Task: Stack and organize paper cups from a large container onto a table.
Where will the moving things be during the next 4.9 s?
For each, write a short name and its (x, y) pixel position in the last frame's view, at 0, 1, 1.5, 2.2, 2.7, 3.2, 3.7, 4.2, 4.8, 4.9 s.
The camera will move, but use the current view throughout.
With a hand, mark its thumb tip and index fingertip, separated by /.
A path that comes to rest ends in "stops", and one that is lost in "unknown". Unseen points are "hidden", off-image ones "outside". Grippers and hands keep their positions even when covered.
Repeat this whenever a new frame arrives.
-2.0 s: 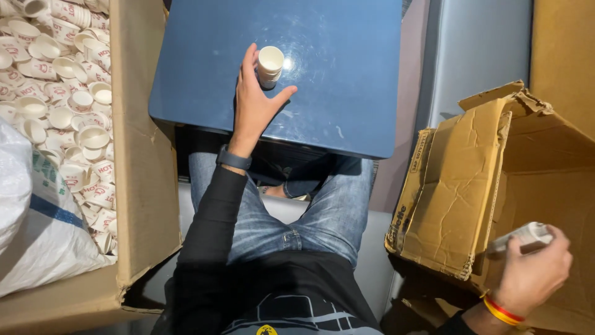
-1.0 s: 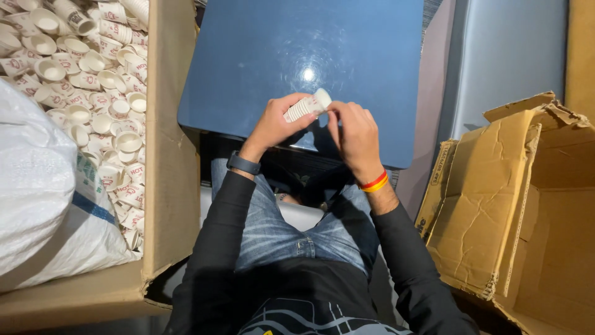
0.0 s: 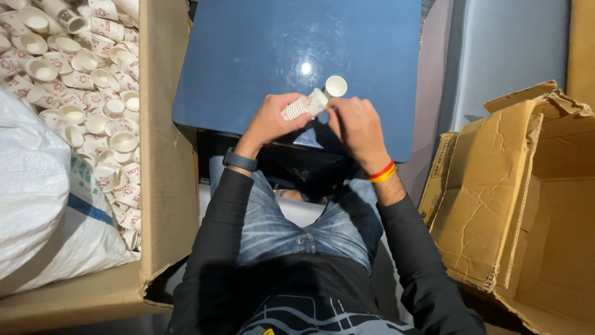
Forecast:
tall stack of white paper cups: (336, 87) (336, 87) (336, 87) (336, 87) (336, 87) (335, 88) (317, 90) (331, 95) stops
left hand: (310, 117)/(311, 105) (311, 116)/(314, 102) (305, 115)/(315, 96) (304, 119)/(315, 92) (305, 119)/(314, 92) (309, 115)/(310, 83) (307, 113)/(308, 81) (311, 114)/(304, 91) stops
right hand: (330, 112)/(331, 105) (348, 94)/(348, 88) (335, 106)/(337, 93) (319, 119)/(318, 110) (359, 89)/(362, 80) (327, 108)/(345, 73) (318, 117)/(330, 84) (325, 102)/(331, 76) (321, 110)/(354, 73) (322, 110)/(354, 73)

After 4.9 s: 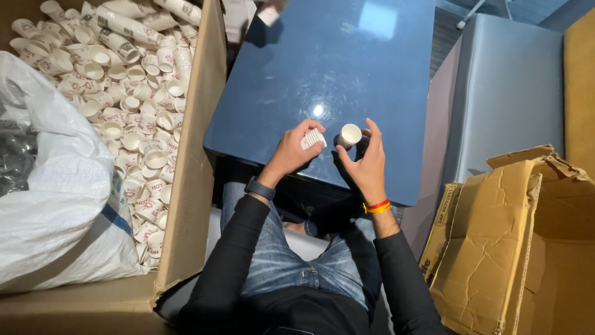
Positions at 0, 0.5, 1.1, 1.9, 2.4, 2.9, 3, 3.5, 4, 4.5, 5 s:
tall stack of white paper cups: (349, 137) (349, 137) (349, 137) (348, 137) (363, 138) (363, 139) (363, 138) (360, 137) (349, 137) stops
left hand: (323, 144)/(321, 130) (326, 149)/(328, 136) (325, 155)/(331, 135) (325, 152)/(328, 134) (324, 150)/(327, 135) (323, 150)/(326, 136) (323, 150)/(326, 135) (323, 148)/(326, 134) (325, 150)/(331, 133) stops
right hand: (338, 148)/(369, 119) (345, 152)/(364, 134) (359, 145)/(362, 140) (339, 149)/(352, 120) (366, 138)/(364, 118) (368, 135)/(362, 118) (368, 134)/(362, 118) (363, 134)/(363, 121) (340, 155)/(353, 143) (364, 144)/(367, 139) (329, 161)/(331, 151)

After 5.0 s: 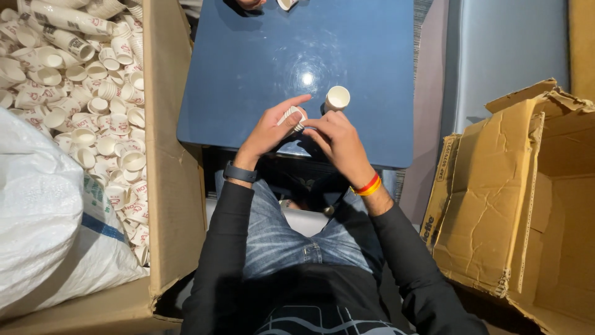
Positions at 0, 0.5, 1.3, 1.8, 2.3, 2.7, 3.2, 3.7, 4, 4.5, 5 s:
short stack of white paper cups: (292, 117) (291, 122) (289, 121) (296, 120) (299, 122) (304, 117) (333, 90) hidden hidden hidden hidden
left hand: (302, 114)/(310, 98) (294, 117)/(308, 95) (294, 125)/(302, 89) (305, 128)/(297, 80) (306, 135)/(303, 86) (311, 128)/(309, 102) (343, 102)/(330, 92) (269, 163)/(261, 178) (291, 178)/(286, 186) (292, 176)/(290, 183) (292, 173)/(290, 179)
right hand: (310, 131)/(310, 120) (355, 102)/(354, 93) (358, 97)/(359, 89) (310, 132)/(309, 121) (314, 133)/(314, 126) (353, 109)/(353, 102) (367, 112)/(366, 110) (315, 112)/(315, 111) (133, 213)/(118, 209) (145, 227)/(129, 230) (159, 221)/(144, 224)

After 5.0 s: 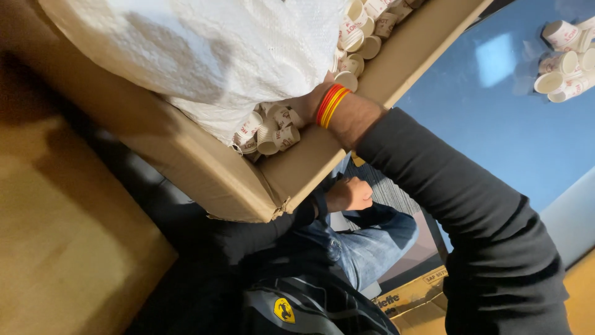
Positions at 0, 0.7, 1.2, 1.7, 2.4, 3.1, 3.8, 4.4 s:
bunch of red-printed paper cups: hidden hidden hidden (366, 98) (466, 250) (483, 239) (472, 223) (470, 223)
left hand: (370, 200)/(361, 199) (367, 197)/(356, 198) (369, 202)/(356, 201) (377, 208)/(363, 204) (454, 252)/(465, 233) (473, 247)/(487, 234) (470, 241)/(483, 227) (469, 239)/(482, 226)
right hand: (261, 107)/(245, 89) (284, 118)/(271, 99) (267, 103)/(257, 81) (375, 140)/(375, 109) (473, 271)/(472, 266) (479, 257)/(486, 253) (514, 273)/(520, 270) (495, 260)/(507, 257)

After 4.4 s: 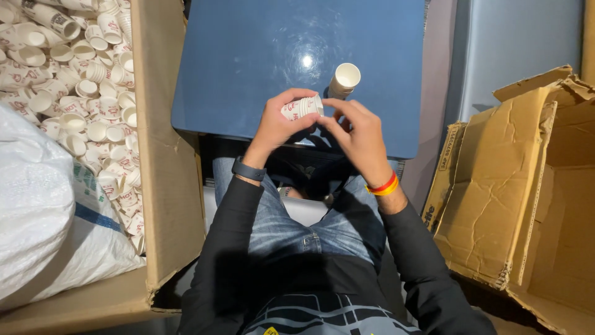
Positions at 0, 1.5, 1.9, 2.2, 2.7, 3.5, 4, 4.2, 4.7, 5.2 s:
bunch of red-printed paper cups: (302, 108) (297, 110) (296, 107) (302, 108) (362, 58) hidden hidden hidden hidden hidden
white paper cup: hidden (328, 100) (355, 67) hidden hidden hidden hidden hidden hidden hidden
few nested paper cups: hidden hidden hidden hidden hidden hidden hidden hidden (309, 157) (344, 134)
left hand: (316, 117)/(316, 96) (313, 115)/(315, 96) (312, 110)/(310, 88) (309, 106)/(310, 78) (301, 96)/(316, 92) (331, 173)/(327, 177) (323, 174)/(319, 175) (312, 170)/(314, 168) (307, 166)/(320, 141) (343, 150)/(344, 107)
right hand: (328, 114)/(331, 101) (338, 110)/(340, 100) (357, 80)/(361, 71) (316, 117)/(318, 100) (367, 75)/(366, 65) (137, 198)/(118, 195) (162, 196)/(144, 195) (118, 214)/(100, 210) (322, 171)/(319, 161) (366, 149)/(366, 137)

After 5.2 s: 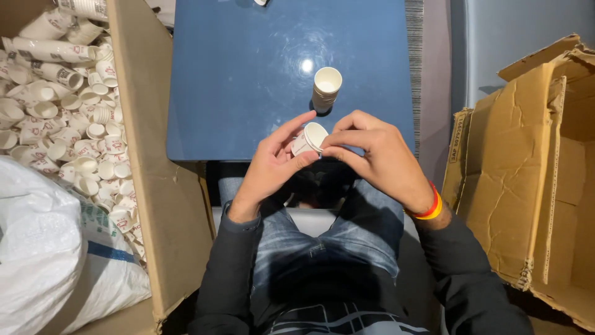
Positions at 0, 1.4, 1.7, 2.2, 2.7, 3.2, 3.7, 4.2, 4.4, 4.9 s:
few nested paper cups: hidden hidden hidden hidden (152, 152) (298, 134) (289, 124) (285, 126) stops
white paper cup: hidden hidden hidden hidden hidden hidden (303, 114) (333, 72) hidden hidden
left hand: (314, 156)/(311, 113) (321, 96)/(290, 54) (269, 107)/(252, 88) (327, 107)/(323, 97) (271, 101)/(271, 92) (296, 147)/(300, 118) (293, 134)/(293, 110) (290, 132)/(290, 109) stops
right hand: (328, 154)/(326, 142) (337, 118)/(341, 110) (190, 179)/(177, 172) (158, 140)/(152, 138) (150, 141)/(139, 138) (309, 127)/(312, 124) (315, 124)/(315, 118) (341, 89)/(342, 79) (302, 132)/(302, 119) (359, 71)/(360, 65)

